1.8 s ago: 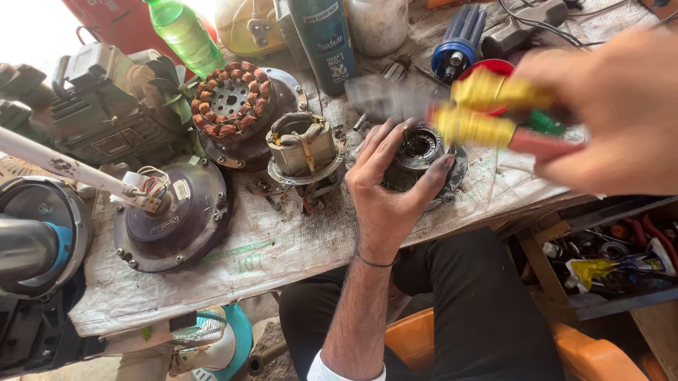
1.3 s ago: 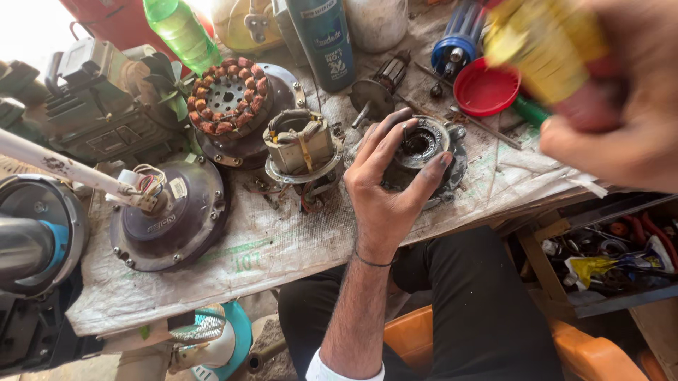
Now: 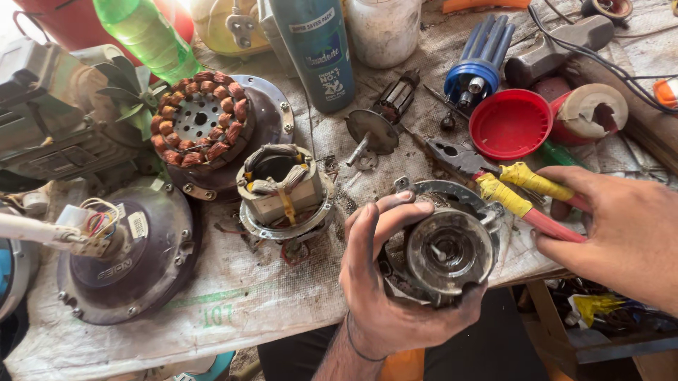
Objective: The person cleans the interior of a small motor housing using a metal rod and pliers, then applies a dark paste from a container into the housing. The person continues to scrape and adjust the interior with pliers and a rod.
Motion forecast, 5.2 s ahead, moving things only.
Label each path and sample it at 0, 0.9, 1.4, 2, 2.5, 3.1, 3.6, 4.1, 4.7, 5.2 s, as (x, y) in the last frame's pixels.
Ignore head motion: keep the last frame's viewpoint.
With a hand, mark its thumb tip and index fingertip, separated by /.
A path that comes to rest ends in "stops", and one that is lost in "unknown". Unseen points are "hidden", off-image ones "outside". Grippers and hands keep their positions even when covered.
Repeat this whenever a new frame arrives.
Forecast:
round metal motor housing: (443, 243) (435, 219) (434, 216) (436, 227) (436, 227) (447, 230) (450, 224) (473, 245) (478, 253) (440, 243)
short metal rod: (440, 252) hidden hidden hidden hidden hidden (423, 202) (470, 257) (478, 267) (419, 208)
left hand: (473, 277)/(366, 206) (461, 249)/(357, 188) (456, 243)/(347, 180) (454, 257)/(353, 182) (455, 261)/(357, 186) (480, 259)/(428, 191) (485, 250)/(430, 201) (502, 283)/(470, 245) (508, 284)/(454, 243) (469, 249)/(420, 202)
right hand: (544, 240)/(549, 172) (540, 238)/(541, 172) (538, 235)/(541, 170) (537, 237)/(545, 171) (537, 240)/(547, 170) (538, 239)/(548, 172) (538, 232)/(543, 167) (534, 231)/(544, 162) (534, 231)/(543, 168) (573, 263)/(561, 171)

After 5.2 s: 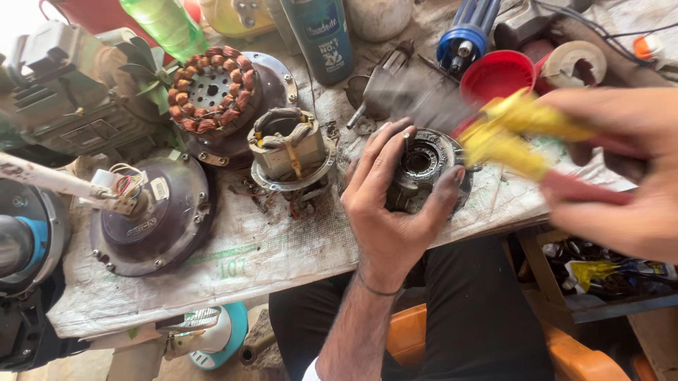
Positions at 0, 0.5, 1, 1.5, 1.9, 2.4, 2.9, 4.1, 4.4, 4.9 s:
round metal motor housing: (426, 173) (410, 197) (424, 189) (426, 180) (428, 174) (430, 170) (437, 179) (452, 191) stops
pliers with red and yellow handles: (493, 127) (473, 155) (517, 126) (563, 94) (491, 139) (488, 126) (483, 118) stops
left hand: (451, 175)/(408, 137) (448, 182)/(410, 149) (460, 190)/(357, 125) (466, 186)/(356, 127) (468, 183)/(356, 123) (465, 183)/(355, 128) (482, 221)/(369, 156) (505, 258)/(395, 201) (508, 262)/(403, 206) (506, 258)/(398, 211)
right hand: (545, 187)/(533, 102) (512, 178)/(486, 115) (624, 126)/(654, 57) (558, 173)/(579, 118) (522, 198)/(545, 126) (502, 181)/(536, 118) (497, 176)/(530, 114) (483, 167)/(525, 114) (477, 167)/(523, 112) (477, 167)/(523, 113)

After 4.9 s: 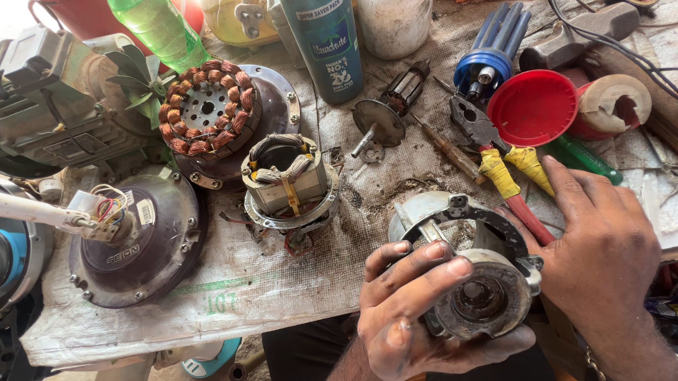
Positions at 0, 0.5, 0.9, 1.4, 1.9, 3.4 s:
round metal motor housing: (468, 269) (462, 265) (465, 266) (461, 264) (459, 269) (422, 240)
red plastic lid: (532, 107) (532, 107) (532, 107) (532, 107) (532, 107) (552, 30)
left hand: (529, 345)/(404, 316) (522, 333)/(403, 327) (525, 338)/(385, 348) (520, 341)/(376, 347) (520, 342)/(374, 344) (463, 269)/(362, 228)
right hand: (494, 216)/(552, 160) (502, 214)/(551, 161) (503, 215)/(552, 161) (503, 212)/(555, 158) (503, 215)/(550, 165) (531, 111)/(527, 86)

